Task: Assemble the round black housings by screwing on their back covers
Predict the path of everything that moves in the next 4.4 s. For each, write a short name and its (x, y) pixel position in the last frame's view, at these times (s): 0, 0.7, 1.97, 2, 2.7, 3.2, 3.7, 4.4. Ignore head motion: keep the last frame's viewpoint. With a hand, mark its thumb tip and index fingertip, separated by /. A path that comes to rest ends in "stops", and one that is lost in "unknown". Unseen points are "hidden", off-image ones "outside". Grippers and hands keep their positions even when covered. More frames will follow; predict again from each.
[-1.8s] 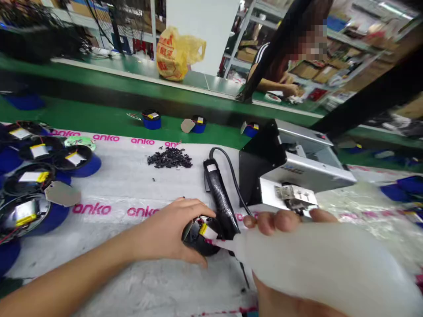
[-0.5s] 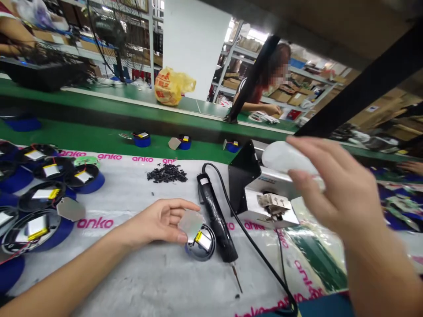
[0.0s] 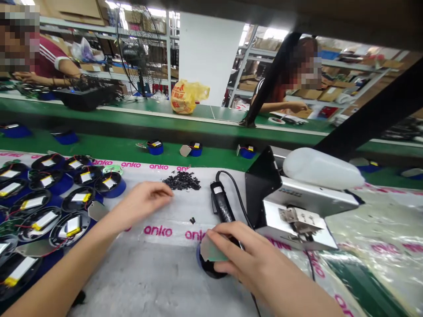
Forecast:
round black and blue housing: (213, 260) (213, 260) (213, 260) (213, 260) (213, 260) (213, 260) (213, 260) (215, 248)
grey-green circuit board: (214, 247) (221, 246) (207, 242) (207, 241) (208, 234) (213, 233) (220, 235) (233, 254)
small black plastic piece: hidden hidden (200, 228) (200, 228) (201, 222) (207, 222) hidden hidden
left hand: (177, 202)/(178, 201) (172, 187)/(172, 190) (200, 230)/(201, 226) (200, 231)/(200, 227) (208, 225)/(205, 221) (210, 225)/(209, 220) (214, 229)/(217, 207) (220, 274)/(227, 232)
right hand: (217, 260)/(208, 238) (225, 256)/(215, 231) (216, 252)/(211, 235) (216, 252)/(210, 235) (218, 248)/(211, 227) (224, 250)/(215, 226) (225, 245)/(213, 217) (233, 268)/(232, 241)

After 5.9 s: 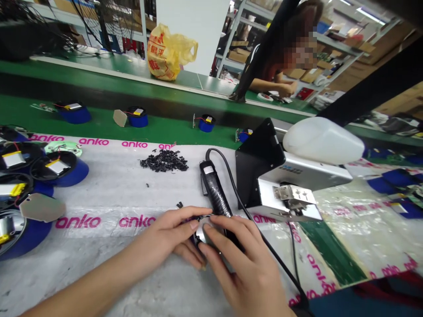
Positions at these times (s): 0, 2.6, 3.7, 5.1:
round black and blue housing: (204, 234) (207, 241) (204, 243) hidden
round black back cover: hidden (311, 259) (206, 245) (211, 240)
left hand: (206, 220)/(212, 212) (222, 241)/(203, 214) (202, 237)/(212, 217) unknown
right hand: (212, 242)/(203, 229) (353, 277)/(310, 217) (207, 271)/(190, 222) (211, 263)/(211, 213)

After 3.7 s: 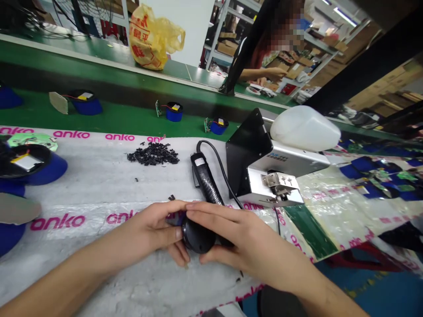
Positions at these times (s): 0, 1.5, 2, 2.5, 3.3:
round black and blue housing: (196, 232) hidden hidden (221, 222) (225, 223)
black electric screwdriver: (209, 189) (209, 189) (226, 203) hidden (414, 201)
round black back cover: (198, 234) (203, 229) (214, 225) (222, 222) (227, 223)
right hand: (200, 259)/(182, 213) (204, 251)/(203, 203) (230, 235)/(230, 199) unknown

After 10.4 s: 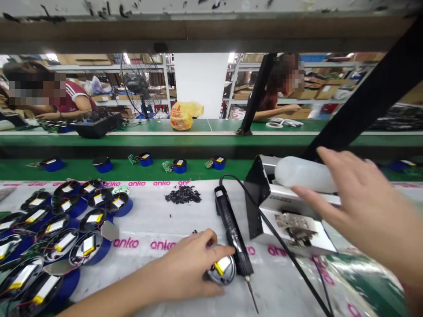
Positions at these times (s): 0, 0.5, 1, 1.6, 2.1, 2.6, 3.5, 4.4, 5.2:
white plastic glue bottle: (307, 175) (304, 212) (299, 259) (343, 278) (299, 159) (302, 174) stops
round black and blue housing: (221, 268) (222, 267) (219, 267) (219, 266) (219, 265) (210, 263) (210, 253) stops
grey-green circuit board: hidden (203, 264) (197, 265) (195, 262) (196, 258) (196, 259) (203, 241) (208, 239) (231, 264)
left hand: (220, 301)/(234, 254) (223, 301)/(225, 249) (216, 290)/(224, 249) (214, 292)/(223, 248) (180, 205)/(184, 203) (188, 203)/(191, 203) (196, 223)/(197, 220) (199, 230)/(200, 224) (217, 282)/(221, 239)

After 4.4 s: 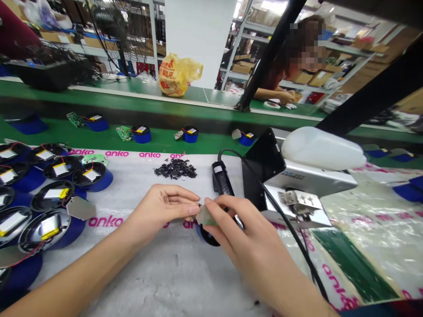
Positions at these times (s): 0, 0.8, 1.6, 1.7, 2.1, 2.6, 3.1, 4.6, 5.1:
grey-green circuit board: (206, 216) (230, 240) (224, 244) (225, 244) (228, 240) (221, 233) (211, 228) hidden hidden
left hand: (203, 209)/(203, 202) (219, 261)/(221, 216) (221, 225)/(222, 210) (223, 225)/(222, 212) (220, 225)/(221, 215) (221, 224)/(223, 217) (208, 219)/(222, 210) unknown
right hand: (213, 225)/(203, 203) (228, 253)/(228, 229) (223, 255)/(224, 231) (223, 251)/(224, 229) (225, 248)/(223, 221) (218, 242)/(217, 225) (217, 238)/(206, 224) (398, 176)/(392, 173) (338, 168)/(340, 161)

